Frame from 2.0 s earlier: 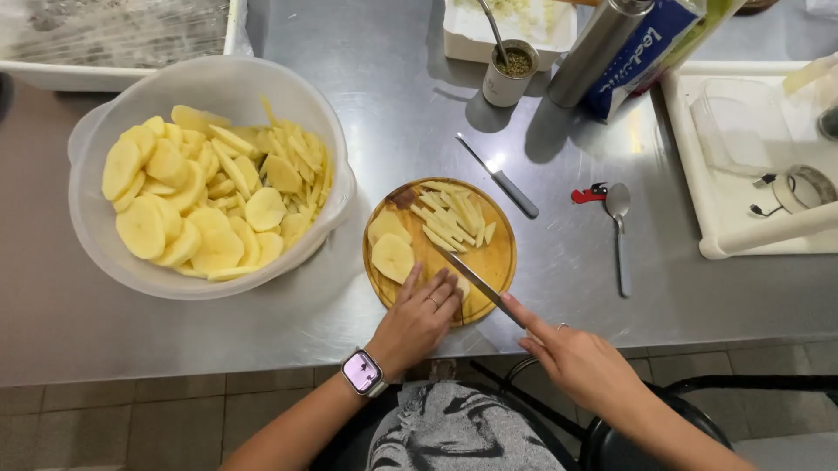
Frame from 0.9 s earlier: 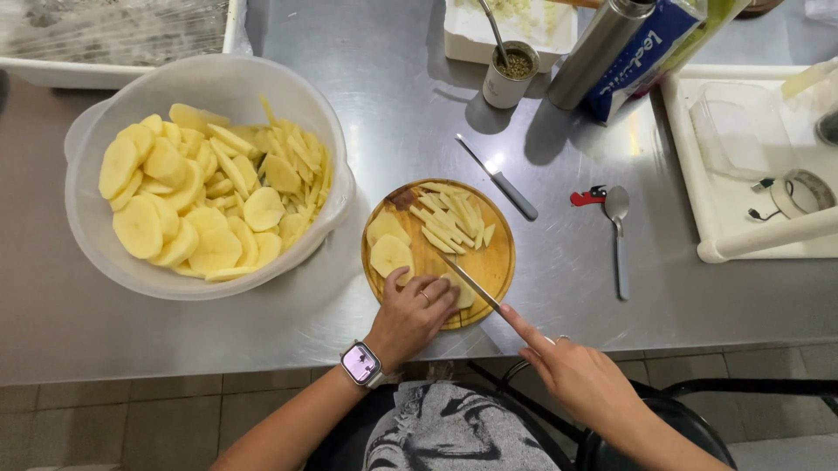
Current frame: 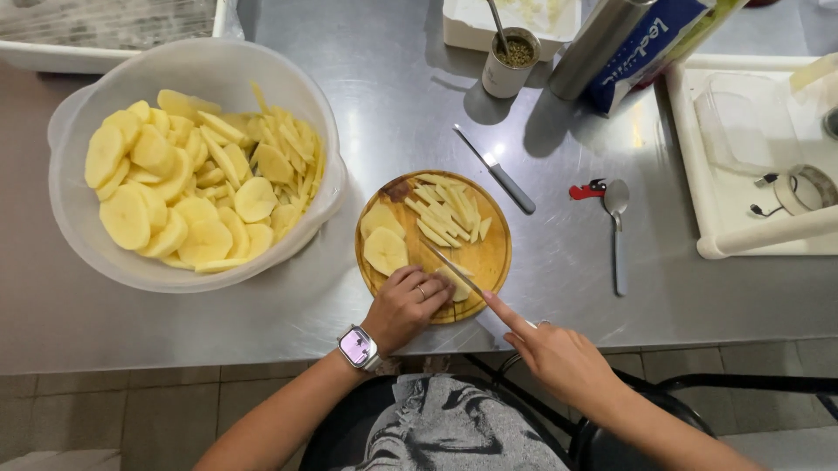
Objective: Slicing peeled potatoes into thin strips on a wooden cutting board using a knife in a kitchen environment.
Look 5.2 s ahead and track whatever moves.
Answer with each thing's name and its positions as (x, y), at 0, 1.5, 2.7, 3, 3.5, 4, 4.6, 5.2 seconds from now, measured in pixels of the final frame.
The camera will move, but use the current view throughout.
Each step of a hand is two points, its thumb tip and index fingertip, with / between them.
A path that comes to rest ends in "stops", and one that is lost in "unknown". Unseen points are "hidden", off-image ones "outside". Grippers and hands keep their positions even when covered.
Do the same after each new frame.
right hand: (505, 340)/(487, 291) (503, 336)/(484, 285) (499, 331)/(469, 282) (495, 326)/(482, 278) (501, 341)/(481, 292) (502, 336)/(478, 290) (503, 331)/(486, 284) (496, 338)/(469, 291)

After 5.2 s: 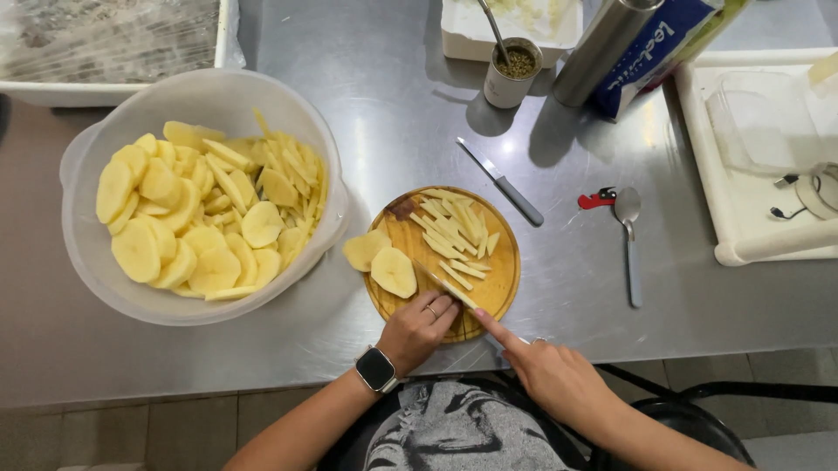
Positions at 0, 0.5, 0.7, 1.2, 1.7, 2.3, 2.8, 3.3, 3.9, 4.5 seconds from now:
long knife with white handle: (471, 309) (469, 309) (472, 307) (479, 306) (511, 271) (519, 282) (512, 286) (515, 294) (514, 303) (487, 324)
thick oval potato slice: (393, 272) (393, 272) (393, 272) (393, 272) (393, 272) (393, 272) (409, 286) (428, 282) (428, 298) (429, 303)
left hand: (450, 310)/(456, 304) (451, 312)/(457, 306) (450, 311)/(457, 306) (453, 308)/(460, 300) (475, 278)/(458, 267) (446, 250)/(453, 224) (410, 304)/(413, 268) (427, 287)/(444, 272) (414, 300)/(432, 291) (416, 323)/(435, 308)
right hand: (507, 358)/(478, 310) (502, 360)/(475, 308) (507, 356)/(477, 304) (500, 341)/(484, 292) (526, 313)/(517, 258) (540, 321)/(545, 276) (531, 328)/(536, 286) (530, 337)/(536, 299) (529, 347)/(524, 292) (510, 367)/(493, 316)

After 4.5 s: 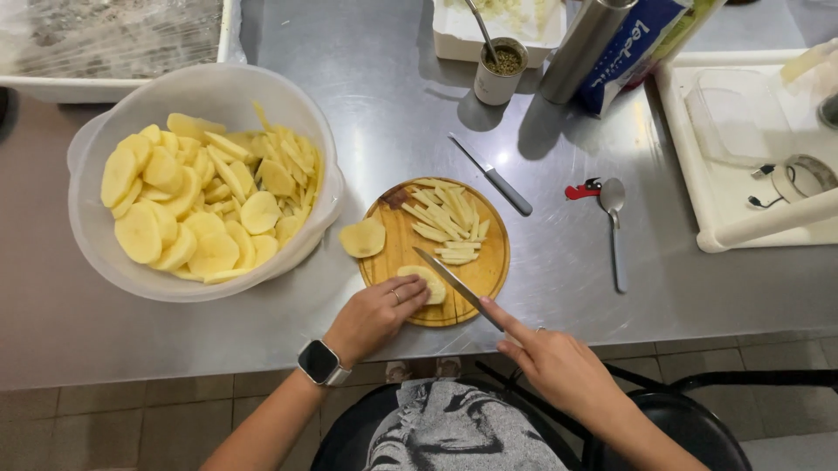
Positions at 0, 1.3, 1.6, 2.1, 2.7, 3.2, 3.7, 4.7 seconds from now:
long knife with white handle: (477, 304) (458, 288) (479, 286) (469, 292) (450, 285) (461, 293) (475, 295) (458, 285)
left hand: (409, 307)/(428, 292) (422, 299)/(436, 293) (426, 301)/(439, 290) (427, 296)/(438, 288) (430, 299)/(436, 296) (433, 301)/(435, 294) (432, 300)/(435, 293) (431, 293)/(433, 288)
right hand: (499, 344)/(482, 296) (497, 331)/(464, 285) (500, 327)/(484, 280) (501, 336)/(475, 287) (491, 327)/(455, 282) (499, 339)/(468, 290) (510, 342)/(485, 293) (497, 331)/(469, 282)

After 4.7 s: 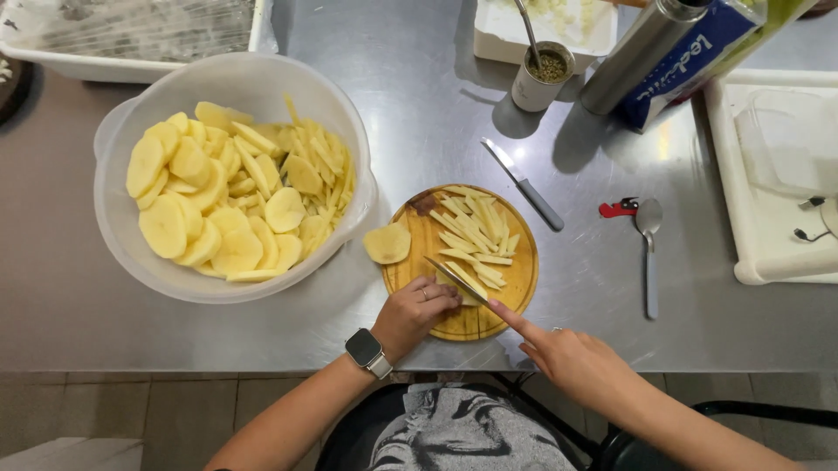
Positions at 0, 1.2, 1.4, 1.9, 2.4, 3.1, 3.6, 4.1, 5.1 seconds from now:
long knife with white handle: (484, 301) (482, 306) (482, 308) (489, 315) (477, 308) (479, 319) (481, 323) (468, 313) (540, 305)
left hand: (455, 306)/(457, 302) (448, 304)/(455, 298) (450, 303)/(455, 299) (449, 301)/(451, 302) (444, 308)/(450, 300) (445, 303)/(447, 302) (436, 295)/(439, 301) (430, 295)/(441, 301) (457, 294)/(462, 284)
right hand: (522, 352)/(495, 299) (511, 359)/(493, 306) (518, 362)/(493, 308) (522, 367)/(495, 316) (502, 363)/(485, 309) (516, 371)/(485, 318) (510, 374)/(488, 322) (506, 361)/(476, 310) (561, 358)/(552, 301)

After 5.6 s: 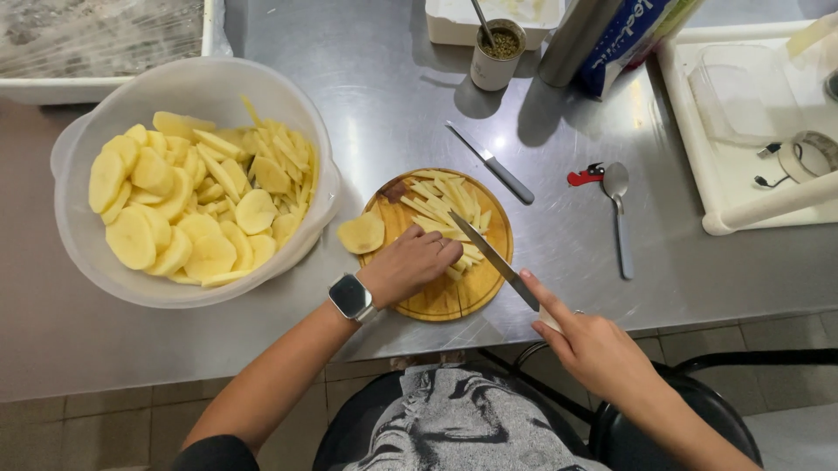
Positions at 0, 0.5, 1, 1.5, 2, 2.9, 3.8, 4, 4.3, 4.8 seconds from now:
long knife with white handle: (513, 279) (513, 285) (486, 300) (489, 308) (479, 306) (478, 303) (523, 263) (514, 260) (519, 256) (528, 254)
left hand: (429, 254)/(447, 259) (425, 285)/(429, 260) (434, 283)/(430, 277) (426, 281)/(433, 229) (443, 291)/(456, 238) (450, 290)/(455, 237) (451, 296)/(442, 260) (449, 291)/(448, 266) (444, 288)/(450, 273) (431, 273)/(441, 244)
right hand: (535, 326)/(525, 271) (538, 336)/(525, 282) (509, 349)/(497, 295) (517, 359)/(498, 307) (509, 351)/(486, 303) (515, 347)/(488, 302) (558, 314)/(536, 267) (551, 305)/(522, 264) (552, 302)/(528, 258) (559, 300)/(536, 254)

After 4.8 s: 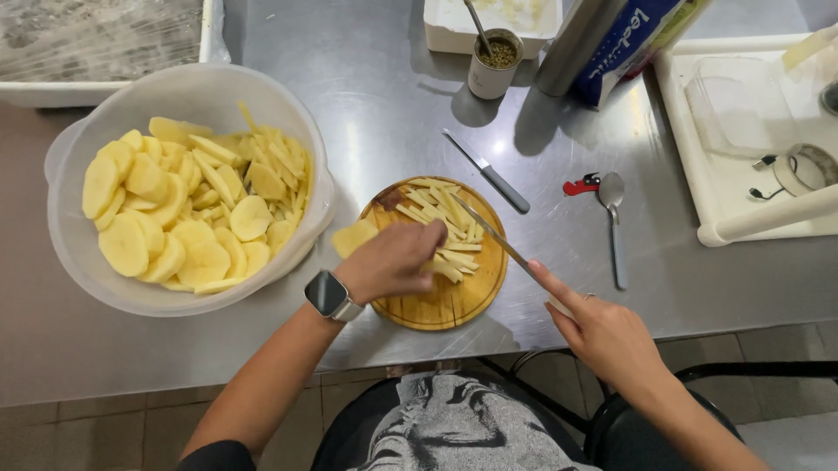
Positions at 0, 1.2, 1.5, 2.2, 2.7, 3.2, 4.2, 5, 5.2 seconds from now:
long knife with white handle: (522, 263) (516, 281) (519, 281) (520, 282) (519, 283) (520, 290) (485, 297) (483, 301) (495, 299)
left hand: (426, 281)/(437, 252) (443, 288)/(449, 275) (430, 273)/(435, 272) (444, 294)/(448, 283) (431, 276)/(441, 278) (446, 287)/(446, 280) (422, 264)/(435, 252) (426, 278)/(444, 250) (424, 283)/(445, 265)
right hand: (553, 309)/(530, 263) (542, 329)/(527, 281) (545, 330)/(531, 281) (546, 333)/(533, 282) (544, 333)/(531, 283) (546, 337)/(531, 287) (517, 334)/(488, 293) (533, 328)/(488, 295) (563, 323)/(487, 301)

